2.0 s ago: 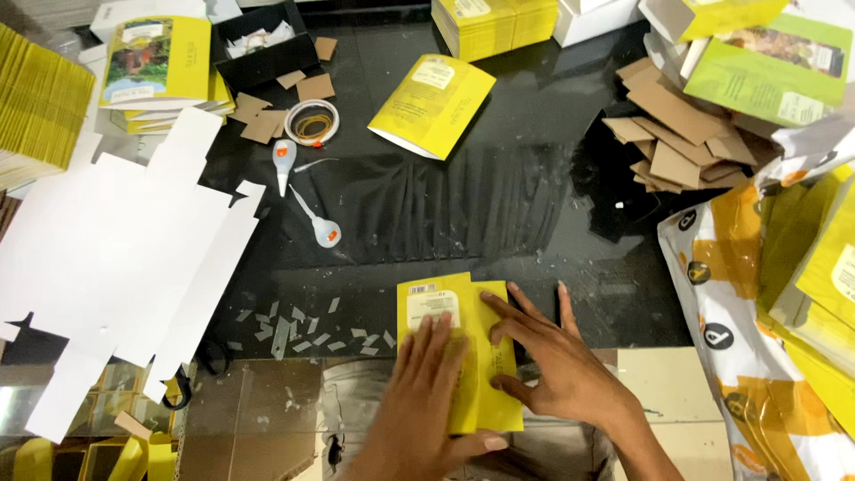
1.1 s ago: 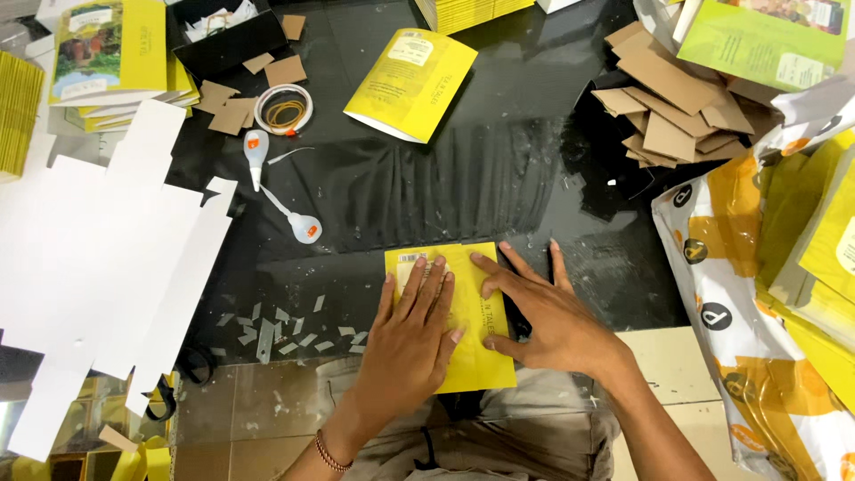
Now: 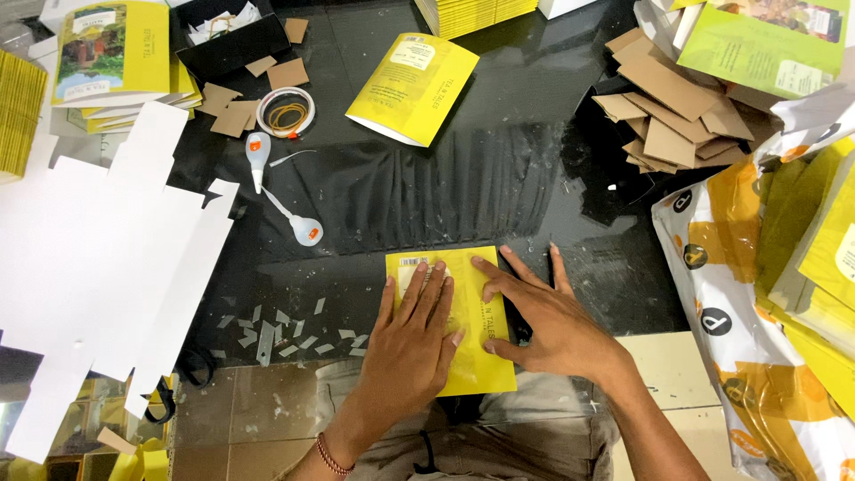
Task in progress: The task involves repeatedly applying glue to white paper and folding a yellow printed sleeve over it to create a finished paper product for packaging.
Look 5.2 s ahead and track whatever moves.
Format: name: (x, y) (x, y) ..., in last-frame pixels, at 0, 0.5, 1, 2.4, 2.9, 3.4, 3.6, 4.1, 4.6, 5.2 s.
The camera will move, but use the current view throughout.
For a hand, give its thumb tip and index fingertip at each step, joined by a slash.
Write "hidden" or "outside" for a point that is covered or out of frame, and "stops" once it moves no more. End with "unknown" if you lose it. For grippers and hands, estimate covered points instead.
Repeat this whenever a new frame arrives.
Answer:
left hand: (459, 335)/(451, 281) (461, 332)/(452, 280) (461, 335)/(450, 280) (478, 378)/(451, 308) (458, 359)/(448, 305) stops

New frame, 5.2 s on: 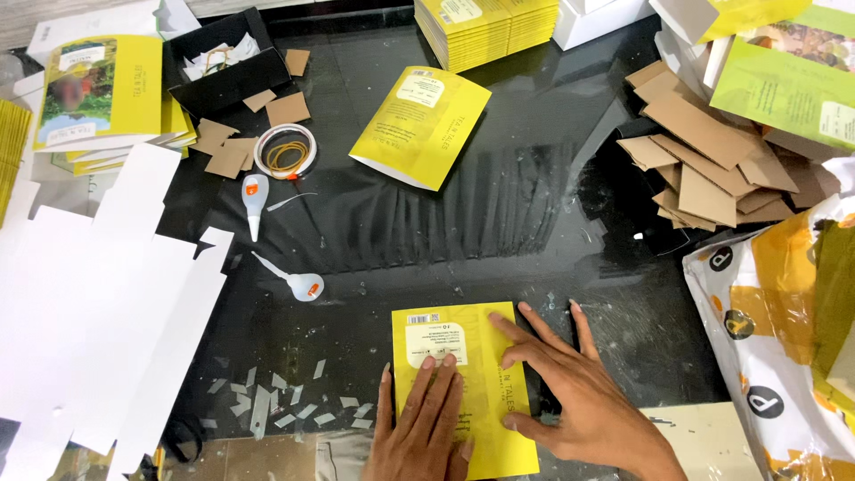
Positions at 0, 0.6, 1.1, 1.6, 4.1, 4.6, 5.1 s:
yellow printed paper sleeve: (469, 387) (467, 394) (466, 394) (464, 382) (406, 112) stops
yellow printed paper sleeve: outside outside outside outside outside outside (720, 455)
left hand: (473, 436)/(460, 379) (477, 467)/(461, 396) outside/(463, 448) outside (509, 400)/(529, 363) unknown
right hand: (506, 419)/(512, 380) (514, 379)/(504, 331) (495, 339)/(492, 294) (464, 314)/(477, 317) outside outside outside

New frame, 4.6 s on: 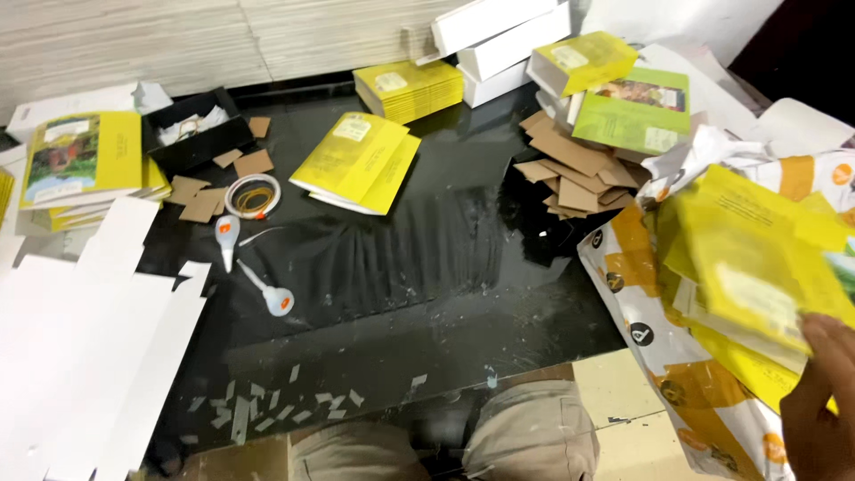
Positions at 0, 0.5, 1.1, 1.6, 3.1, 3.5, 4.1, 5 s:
yellow printed paper sleeve: (775, 267) (565, 323) (483, 345) (487, 340) hidden (334, 356) (385, 389) (371, 401)
yellow printed paper sleeve: hidden hidden hidden hidden hidden outside (685, 246) (685, 246)
right hand: (823, 352)/(798, 330) (533, 422)/(523, 393) (461, 399)/(452, 384) (446, 448)/(445, 422) unknown

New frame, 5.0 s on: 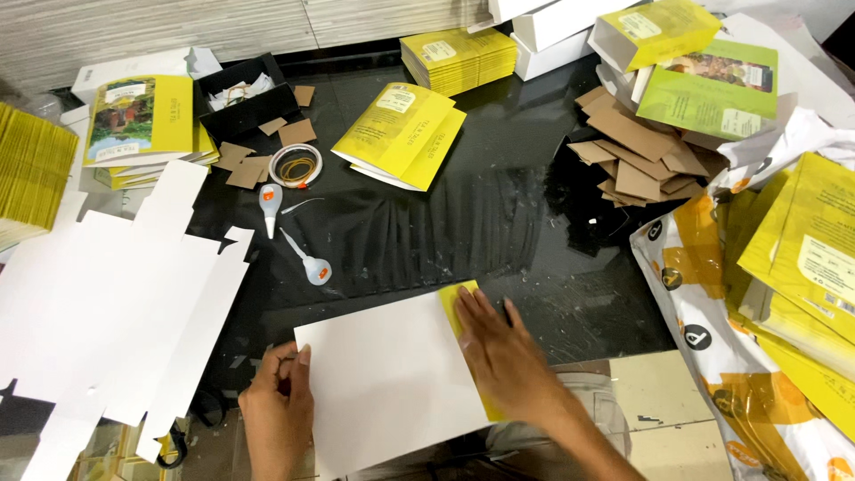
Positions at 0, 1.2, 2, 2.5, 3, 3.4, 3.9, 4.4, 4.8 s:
yellow printed paper sleeve: (398, 378) (414, 367) (405, 380) (404, 386) (404, 379) (410, 345) (407, 340) (404, 333) (404, 329)
small glue bottle with long nozzle: (315, 269) (315, 269) (315, 269) (321, 269) (348, 283) (348, 264) (377, 300) (390, 312) (383, 312)
left hand: (304, 355)/(302, 353) (457, 326)/(465, 291) (325, 280)/(293, 251) (326, 274)/(294, 249) (353, 286)/(343, 276) (350, 272)/(350, 253) (386, 287)/(393, 300) (400, 296)/(399, 309) (394, 293)/(392, 308)
right hand: (463, 335)/(457, 297) (532, 460)/(521, 410) (493, 403)/(488, 367) (485, 412)/(475, 354) (487, 400)/(475, 345) (489, 359)/(473, 301) (485, 357)/(471, 297) (477, 351)/(461, 306) (473, 351)/(468, 328)

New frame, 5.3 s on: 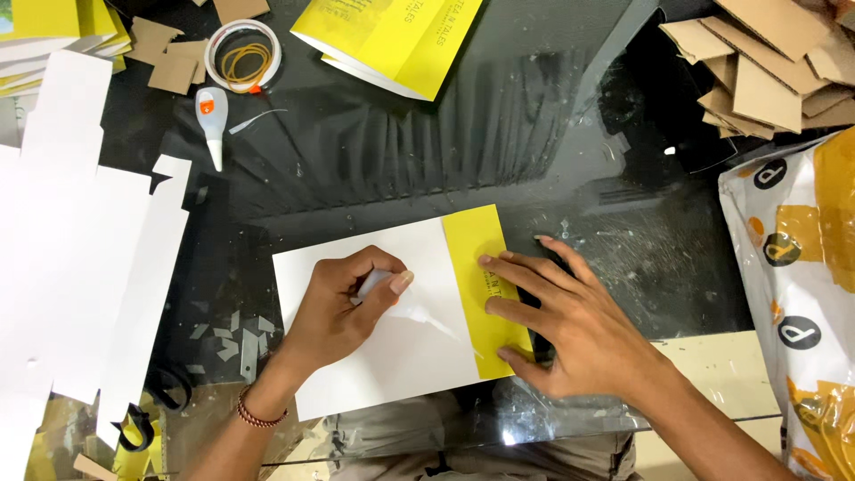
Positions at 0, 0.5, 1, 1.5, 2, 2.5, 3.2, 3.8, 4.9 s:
small glue bottle with long nozzle: (382, 290) (388, 296) (389, 299) (390, 300) (379, 290) (375, 287) (372, 286) (375, 294) (352, 270)
left hand: (406, 277)/(401, 292) (415, 286)/(408, 297) (416, 289)/(409, 299) (417, 292)/(410, 300) (406, 279)/(401, 290) (403, 279)/(399, 290) (401, 278)/(394, 289) (407, 288)/(398, 298) (379, 258)/(373, 277)

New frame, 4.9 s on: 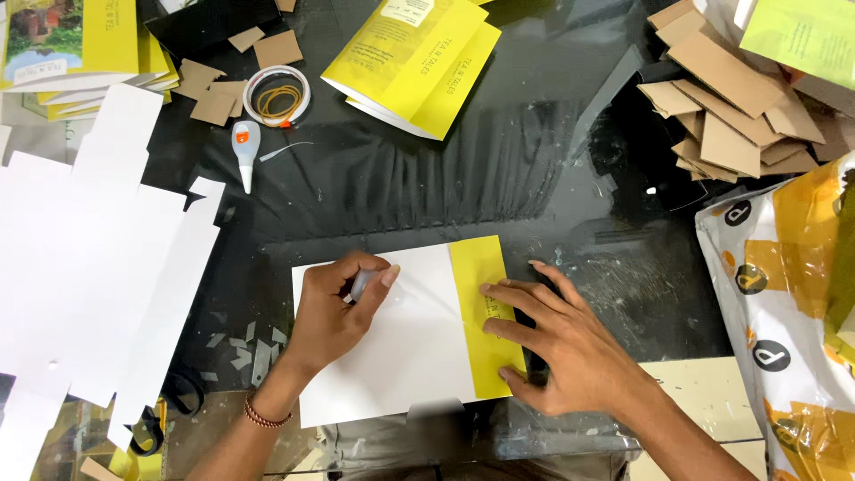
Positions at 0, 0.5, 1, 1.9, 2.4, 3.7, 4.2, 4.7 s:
yellow printed paper sleeve: (409, 331) (408, 337) (407, 346) (404, 353) (404, 352) (409, 413) (407, 394) (460, 379)
small glue bottle with long nozzle: (367, 283) (356, 272) (351, 267) (353, 255) (311, 210) (323, 221) stops
left hand: (392, 273)/(386, 291) (381, 260)/(376, 272) (372, 251)/(369, 260) (355, 236)/(355, 248) (319, 219)/(308, 202) (287, 445)/outside outside/(289, 393) (427, 473)/(375, 353)
right hand: (498, 367)/(488, 333) (496, 373)/(485, 337) (500, 382)/(484, 345) (496, 378)/(481, 342) (490, 385)/(474, 314) (496, 453)/(485, 386) (497, 427)/(477, 355) (504, 405)/(491, 330)

